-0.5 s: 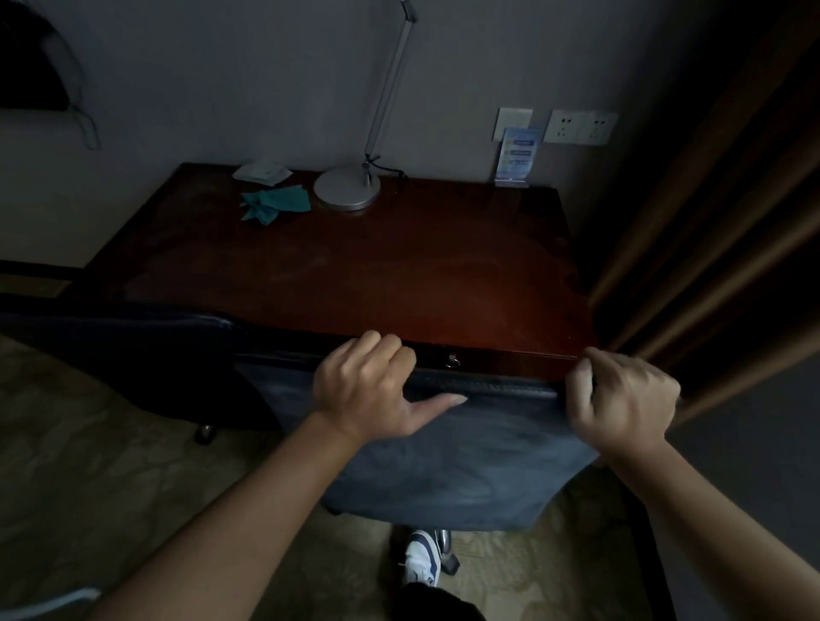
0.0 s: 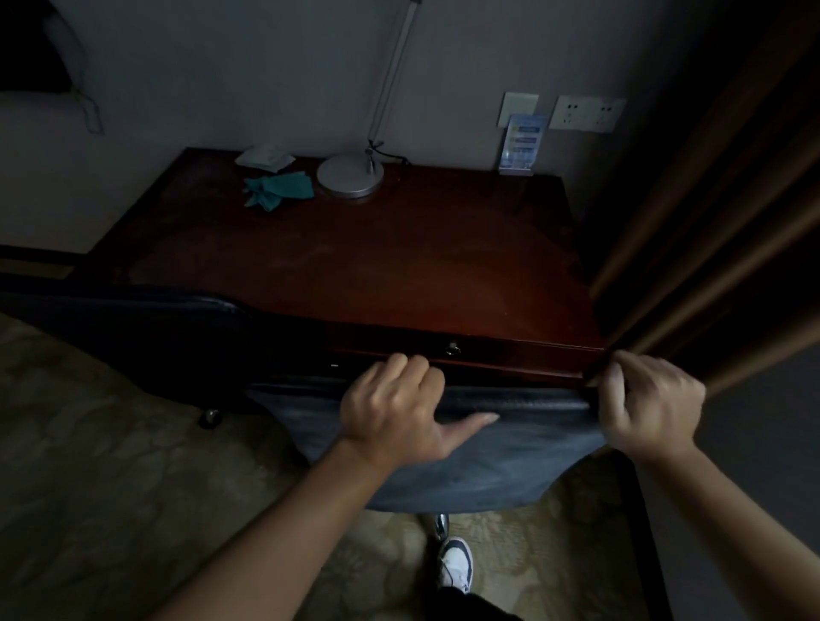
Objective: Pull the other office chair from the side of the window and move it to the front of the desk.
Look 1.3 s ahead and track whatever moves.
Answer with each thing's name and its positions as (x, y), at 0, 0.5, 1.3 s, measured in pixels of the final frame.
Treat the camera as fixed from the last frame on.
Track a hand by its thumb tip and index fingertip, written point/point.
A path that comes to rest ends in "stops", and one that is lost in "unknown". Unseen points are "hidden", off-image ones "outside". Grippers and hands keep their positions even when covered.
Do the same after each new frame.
dark leather office chair: (455, 451) (452, 396) (465, 358)
left hand: (488, 402)/(420, 395) (466, 340)/(408, 333) (472, 306)/(420, 302)
right hand: (614, 355)/(616, 389) (593, 307)/(592, 344) (587, 281)/(587, 311)

